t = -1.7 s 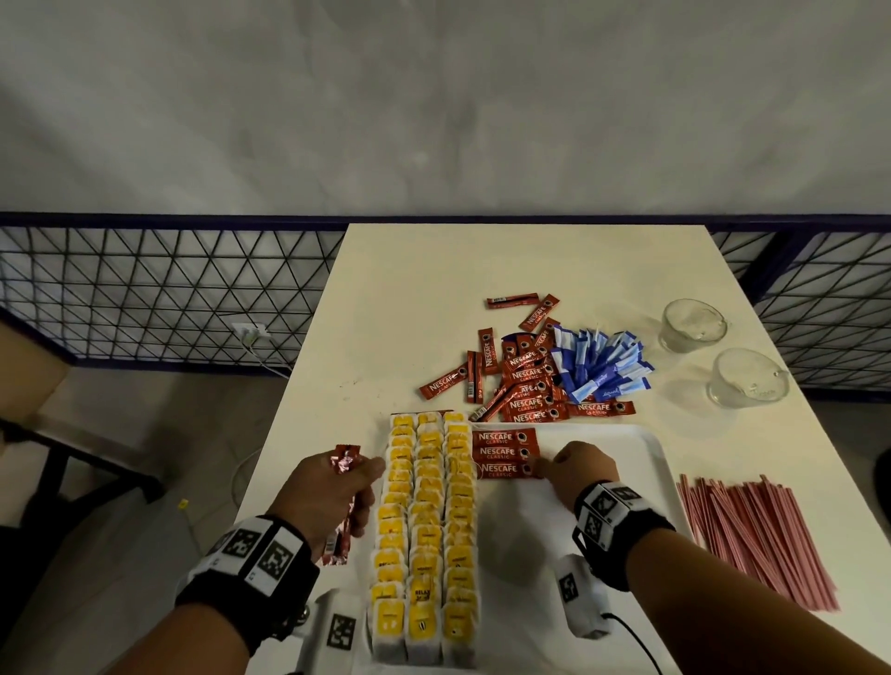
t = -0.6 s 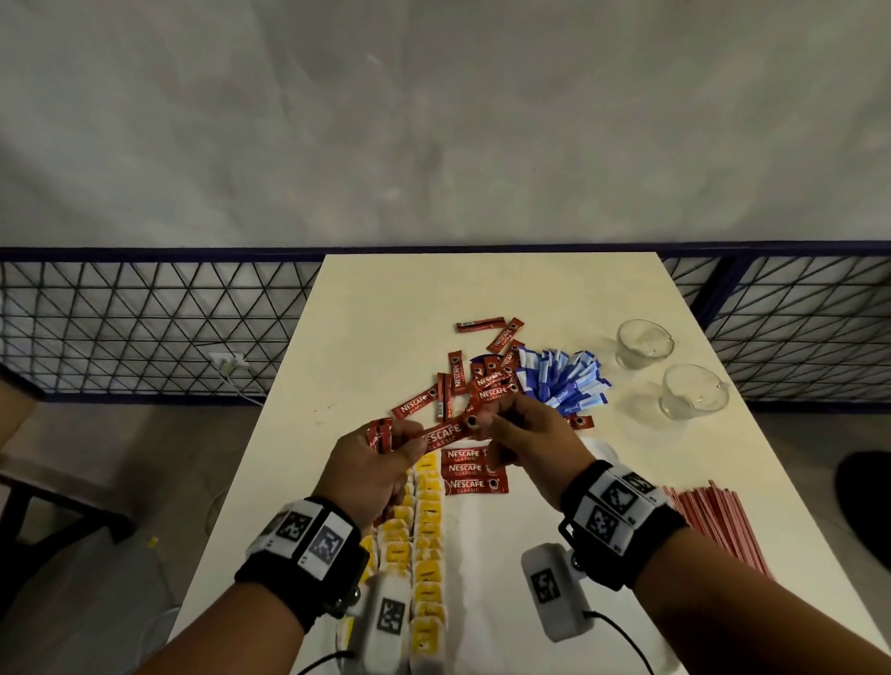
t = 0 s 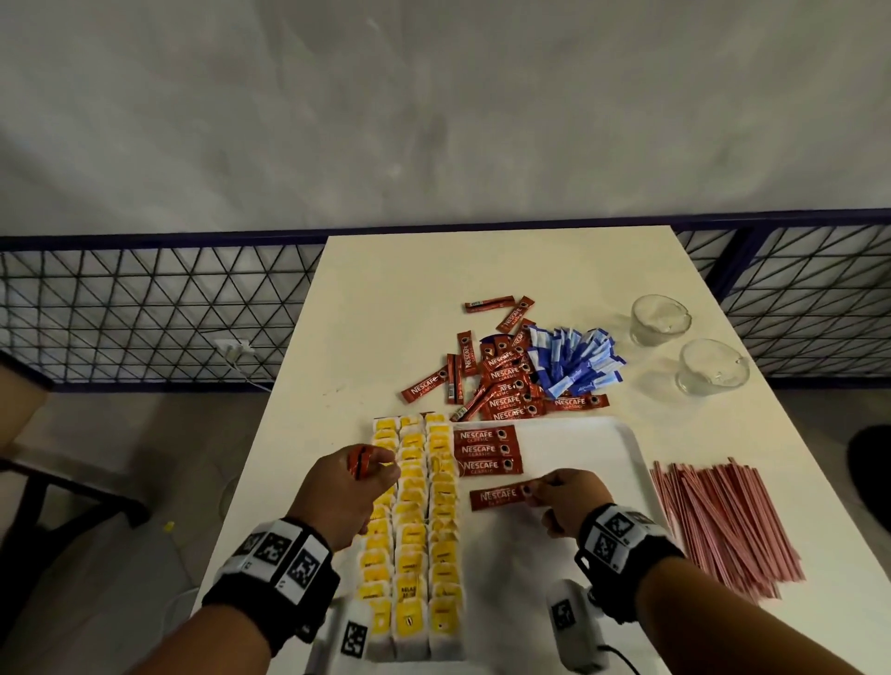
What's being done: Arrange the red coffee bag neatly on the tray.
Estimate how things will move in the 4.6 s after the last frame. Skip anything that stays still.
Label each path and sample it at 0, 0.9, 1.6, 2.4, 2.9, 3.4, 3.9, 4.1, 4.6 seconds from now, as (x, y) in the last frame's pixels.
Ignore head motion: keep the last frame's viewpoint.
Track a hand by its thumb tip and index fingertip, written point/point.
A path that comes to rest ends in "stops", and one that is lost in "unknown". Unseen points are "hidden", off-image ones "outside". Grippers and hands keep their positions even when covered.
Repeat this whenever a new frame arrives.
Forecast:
red Nescafe sachet: (503, 495) (492, 483) stops
red Nescafe sachet: hidden hidden (378, 465) (456, 462) (494, 507) (493, 501) (494, 498) (493, 498) hidden
red Nescafe sachet: (363, 466) (333, 469) (368, 477) (383, 457) (339, 500) (325, 501) (327, 504) (327, 504) (421, 484)
left hand: (394, 465)/(392, 459) (370, 467)/(366, 466) (413, 485)/(400, 492) (415, 453)/(419, 449) (375, 494)/(373, 489) (362, 493)/(358, 491) (363, 495)/(360, 493) (363, 499)/(358, 497) (454, 520)/(445, 492)
right hand: (531, 486)/(534, 498) (512, 474)/(529, 492) (393, 458)/(392, 460) (493, 446)/(490, 454) (518, 494)/(527, 497) (511, 486)/(533, 509) (518, 483)/(534, 503) (515, 482)/(532, 503) (408, 497)/(415, 493)

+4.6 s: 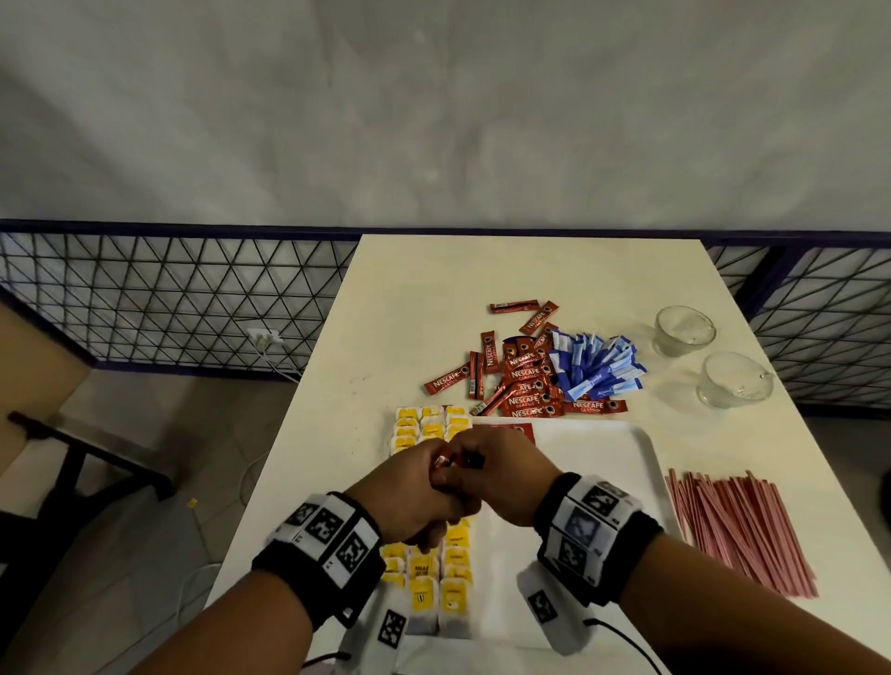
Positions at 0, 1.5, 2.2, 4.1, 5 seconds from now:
red Nescafe sachet: (443, 463) (489, 448) (512, 527) (505, 504) (505, 504)
left hand: (471, 500)/(464, 474) (491, 461)/(501, 456) (384, 485)/(376, 506) unknown
right hand: (430, 475)/(437, 471) (500, 468)/(496, 428) (515, 527)/(507, 511) unknown

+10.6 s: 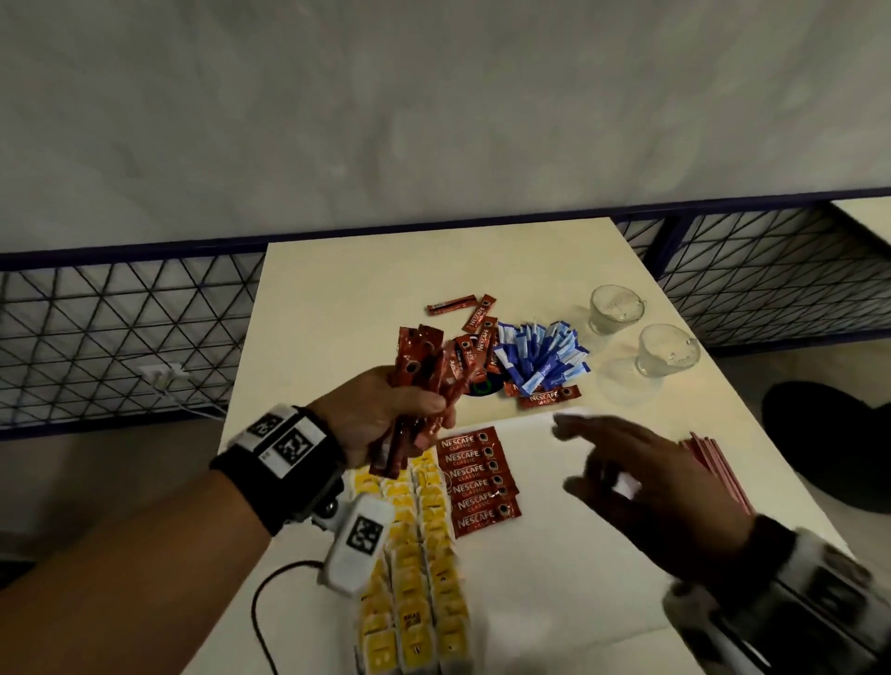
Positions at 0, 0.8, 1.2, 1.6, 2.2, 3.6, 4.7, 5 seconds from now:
bunch of red Nescafe sachets: hidden (463, 424) (411, 435) (362, 508) (335, 562) (423, 519) (390, 509) (380, 492)
red Nescafe sachet: hidden (510, 413) (477, 436) (490, 539) (485, 533) stops
red Nescafe sachet: hidden hidden hidden hidden hidden hidden (483, 496) (476, 478)

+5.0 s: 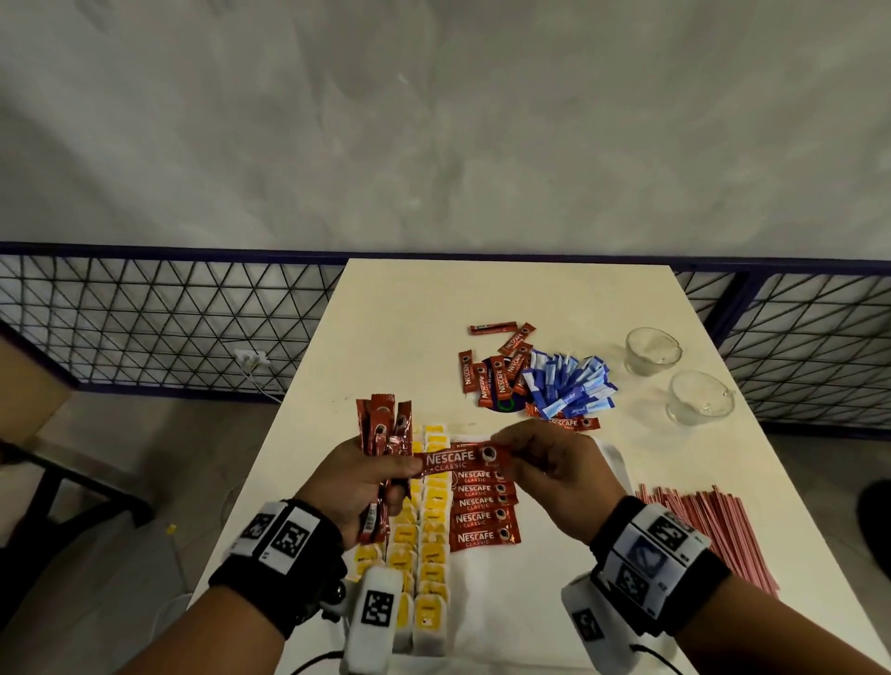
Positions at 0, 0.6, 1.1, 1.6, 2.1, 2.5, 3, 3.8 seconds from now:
bunch of red Nescafe sachets: (381, 455) (396, 478) (359, 518) (343, 525) (342, 527) (340, 525) (346, 524) (385, 513)
red Nescafe sachet: (459, 458) (483, 491) (488, 566) (476, 559) (472, 560) (474, 561) (477, 560) (481, 561)
left hand: (419, 469)/(408, 469) (425, 494)/(410, 493) (385, 541)/(369, 535) (369, 548)/(351, 543) (369, 549)/(349, 545) (367, 545)/(350, 542) (372, 545)/(355, 543) (412, 540)/(402, 526)
right hand: (502, 461)/(495, 441) (514, 484)/(511, 489) (507, 554)/(504, 535) (473, 557)/(473, 555) (466, 543)/(470, 505) (468, 550)/(464, 528) (473, 556)/(471, 544) (430, 492)/(429, 503)

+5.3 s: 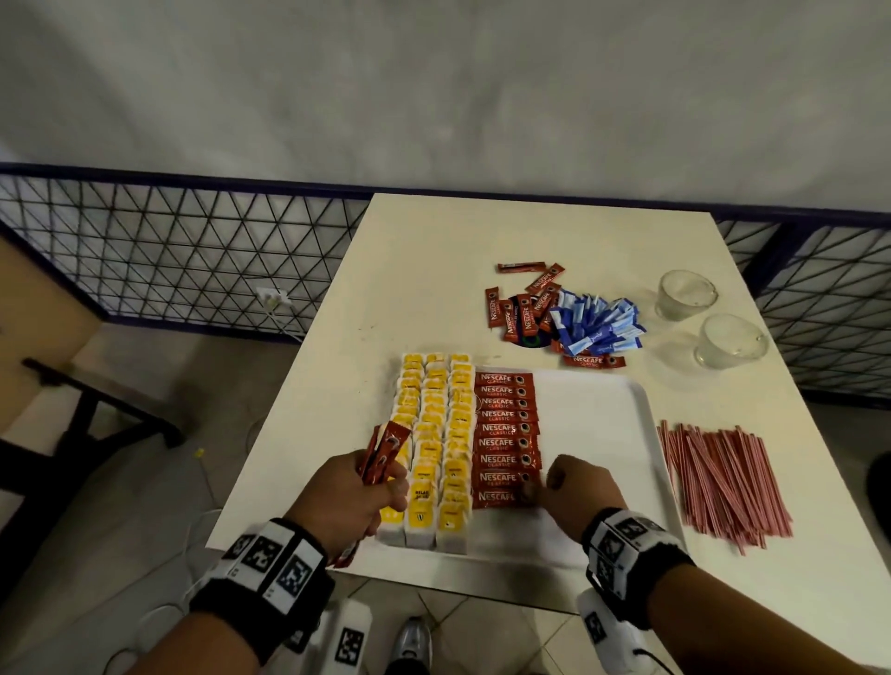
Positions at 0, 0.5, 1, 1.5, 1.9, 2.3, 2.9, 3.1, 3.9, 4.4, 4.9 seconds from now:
bunch of red Nescafe sachets: (376, 473) (377, 475) (410, 497) (413, 464) (398, 494) (379, 502) (374, 504) (376, 507) (407, 508) (424, 490) (436, 500)
red Nescafe sachet: hidden hidden (432, 468) (481, 443) (524, 511) (505, 519) (495, 517) (494, 516) (510, 522) stops
red Nescafe sachet: hidden hidden hidden hidden hidden hidden hidden hidden (483, 449) (499, 450) (506, 472)
left hand: (401, 480)/(400, 479) (403, 483)/(402, 481) (450, 498)/(446, 503) (452, 446)/(454, 444) (431, 479)/(434, 482) (414, 494)/(414, 494) (409, 494)/(410, 491) (415, 497)/(411, 504) (449, 487)/(449, 487) (460, 441)/(469, 448) (469, 468)/(467, 468)
right hand: (527, 483)/(547, 491) (495, 492)/(484, 482) (444, 440)/(438, 442) (511, 432)/(508, 445) (565, 508)/(560, 516) (530, 512)/(545, 526) (506, 513)/(490, 505) (495, 514)/(482, 497) (525, 435)/(519, 440) (535, 445)/(528, 447) (543, 475)/(538, 473)

